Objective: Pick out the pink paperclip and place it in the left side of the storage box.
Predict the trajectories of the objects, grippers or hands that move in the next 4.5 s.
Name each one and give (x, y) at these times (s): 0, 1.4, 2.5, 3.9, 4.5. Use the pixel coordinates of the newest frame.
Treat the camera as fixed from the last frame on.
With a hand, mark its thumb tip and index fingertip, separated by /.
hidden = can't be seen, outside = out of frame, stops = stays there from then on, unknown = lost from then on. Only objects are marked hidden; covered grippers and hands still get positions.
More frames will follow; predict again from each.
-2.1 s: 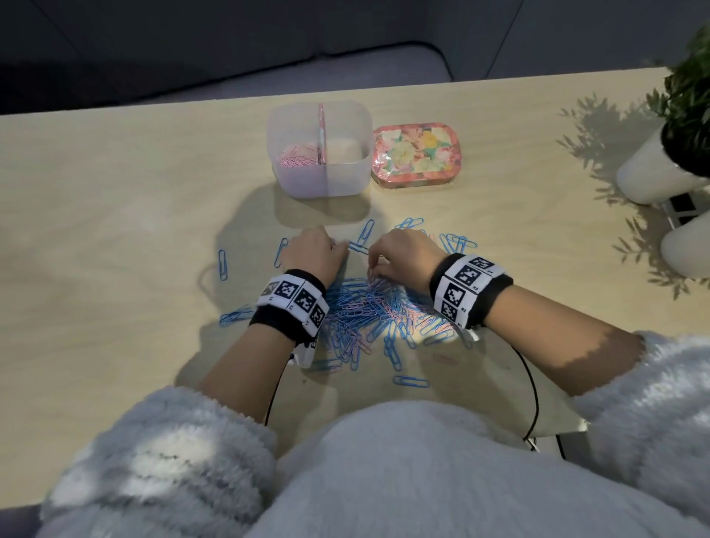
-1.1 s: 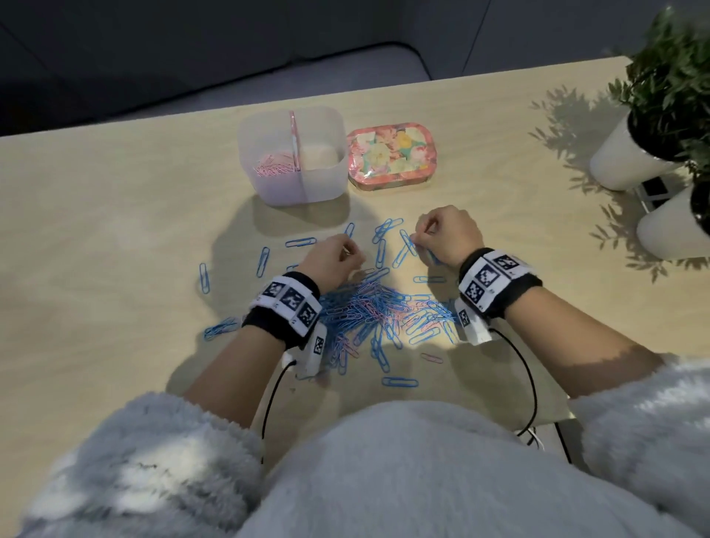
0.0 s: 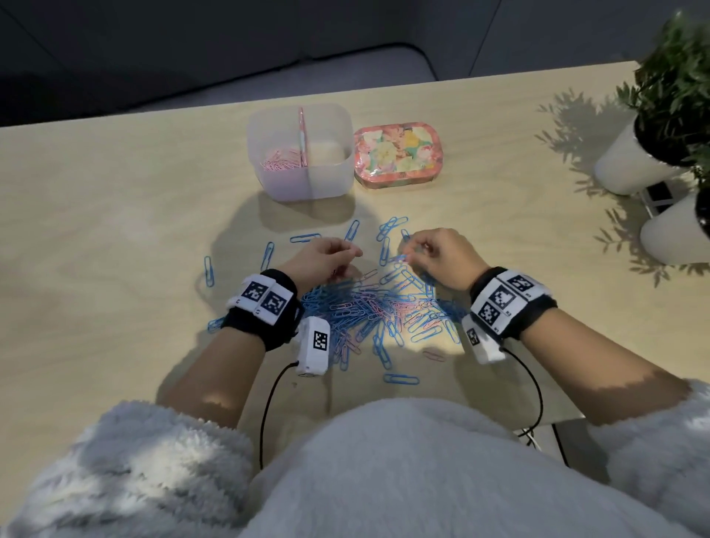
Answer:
left hand: (353, 251)/(360, 256) (363, 264)/(361, 266) (404, 277)/(403, 271) (271, 139)/(283, 133) (261, 251)/(271, 248)
right hand: (405, 258)/(403, 260) (455, 227)/(456, 230) (427, 247)/(433, 253) (379, 208)/(390, 218) (271, 148)/(264, 149)

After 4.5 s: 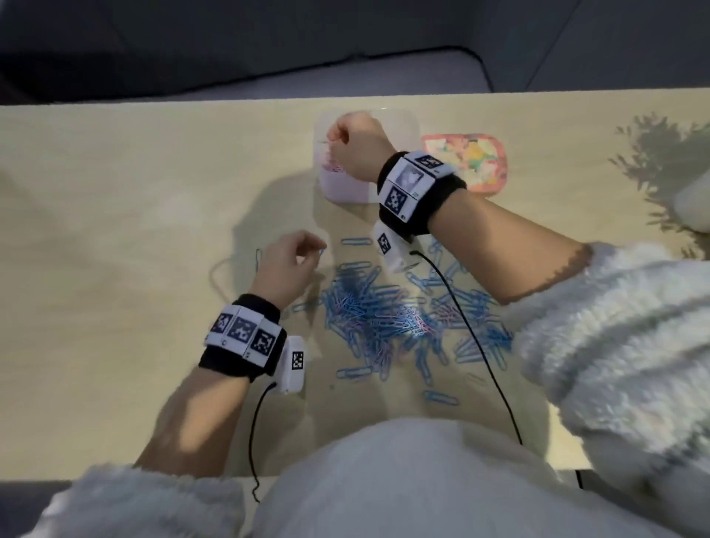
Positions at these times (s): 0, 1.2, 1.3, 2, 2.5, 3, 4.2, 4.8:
pink paperclip: hidden (376, 281) (376, 281) (384, 284) (390, 287) hidden hidden hidden
left hand: (315, 250)/(324, 248) (344, 282)/(346, 279) (344, 271)/(345, 270) (366, 279)/(356, 273) (361, 263)/(357, 264) (310, 276)/(316, 270) (323, 284)/(323, 278) (308, 271)/(308, 277)
right hand: (337, 149)/(332, 150) (413, 255)/(410, 258) (416, 255)/(413, 260) (385, 284)/(382, 283) (398, 284)/(400, 281) (387, 284)/(387, 282) (358, 287)/(346, 284) (428, 257)/(417, 255)

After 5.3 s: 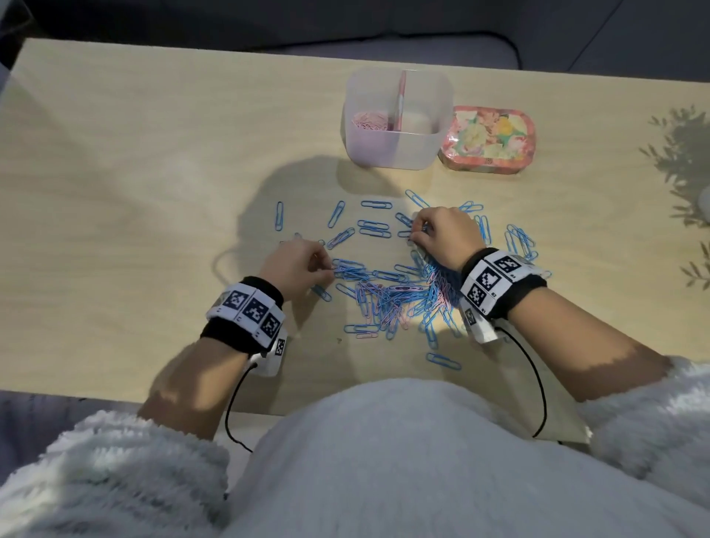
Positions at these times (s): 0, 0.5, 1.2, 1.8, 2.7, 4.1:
left hand: (332, 272)/(328, 271) (338, 269)/(334, 264) (304, 239)/(311, 241) (356, 98)/(374, 104) (349, 274)/(351, 266) (369, 285)/(363, 280)
right hand: (411, 235)/(414, 237) (376, 207)/(379, 215) (346, 227)/(341, 223) (413, 206)/(422, 205) (393, 128)/(373, 119) (397, 303)/(392, 293)

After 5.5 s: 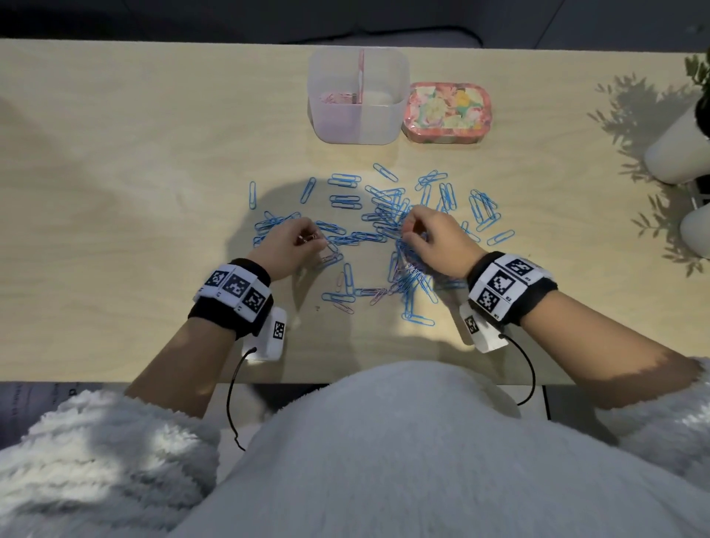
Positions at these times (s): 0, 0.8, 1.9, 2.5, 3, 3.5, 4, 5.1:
bunch of pink paperclips: hidden hidden hidden (427, 233) (434, 235) (441, 238) hidden hidden
left hand: (323, 239)/(320, 243) (334, 249)/(325, 250) (337, 293)/(325, 292) (348, 302)/(340, 300) (324, 259)/(324, 266) (351, 296)/(342, 288) (369, 253)/(370, 265) (385, 262)/(379, 267)
right hand: (410, 235)/(403, 236) (387, 276)/(387, 273) (339, 282)/(334, 277) (431, 229)/(424, 226) (395, 251)/(402, 256) (448, 240)/(442, 232) (408, 262)/(413, 264) (414, 269)/(421, 267)

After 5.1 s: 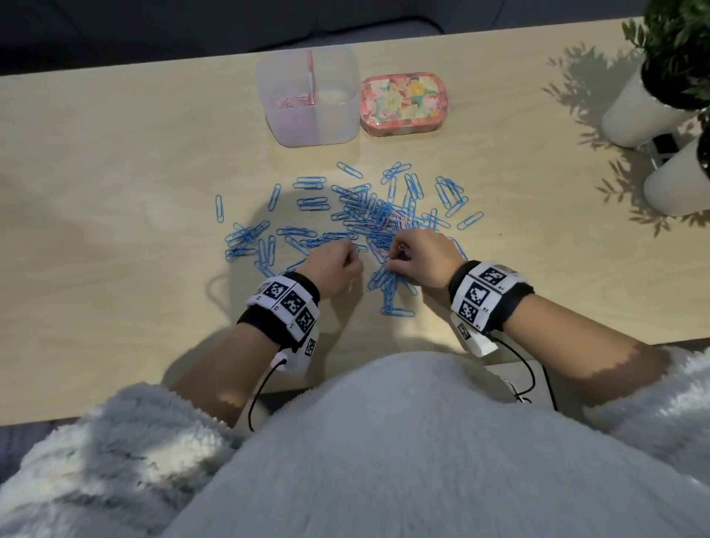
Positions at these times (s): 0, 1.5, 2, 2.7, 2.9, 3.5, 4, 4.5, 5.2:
bunch of pink paperclips: hidden hidden hidden hidden hidden hidden (394, 197) (397, 217) (439, 191)
left hand: (358, 259)/(353, 265) (344, 258)/(341, 259) (287, 74)/(293, 85) (304, 211)/(317, 207) (317, 214)/(327, 209) (307, 211)/(312, 212) (326, 253)/(326, 250) (318, 242)/(319, 246) (377, 225)/(367, 226)
right hand: (387, 263)/(395, 260) (386, 239)/(385, 243) (394, 161)/(393, 164) (282, 87)/(274, 86) (289, 78)/(277, 77) (380, 225)/(375, 226) (397, 197)/(395, 196) (387, 225)/(392, 222) (440, 194)/(442, 185)

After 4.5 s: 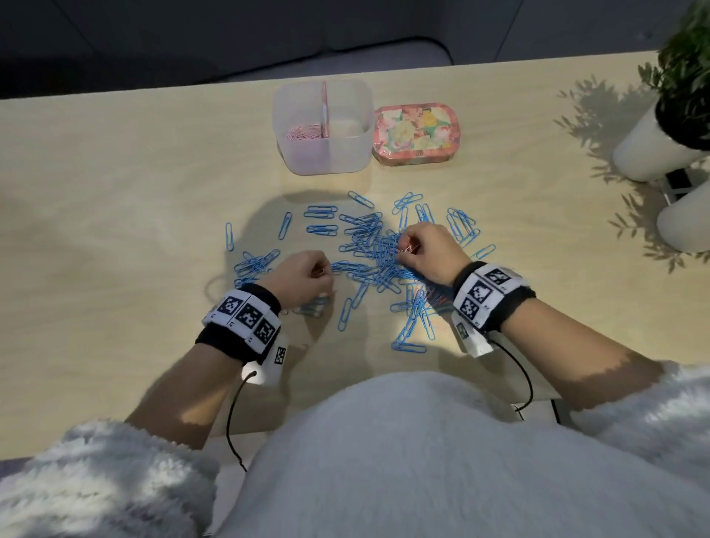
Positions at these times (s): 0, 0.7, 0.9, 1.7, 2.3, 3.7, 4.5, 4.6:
bunch of pink paperclips: (408, 249) (452, 226) (459, 239) (445, 235) (436, 232) hidden (459, 257) (471, 261)
left hand: (329, 274)/(329, 277) (389, 257)/(378, 258) (369, 260)/(365, 257) (351, 232)/(346, 240) (398, 272)/(383, 270) (394, 271)/(389, 266) (380, 234)/(392, 236) (379, 235)/(395, 238)
right hand: (398, 256)/(403, 254) (453, 229)/(457, 222) (461, 216)/(461, 220) (400, 242)/(402, 245) (441, 237)/(439, 231) (425, 257)/(443, 264) (455, 242)/(447, 250) (464, 246)/(453, 245)

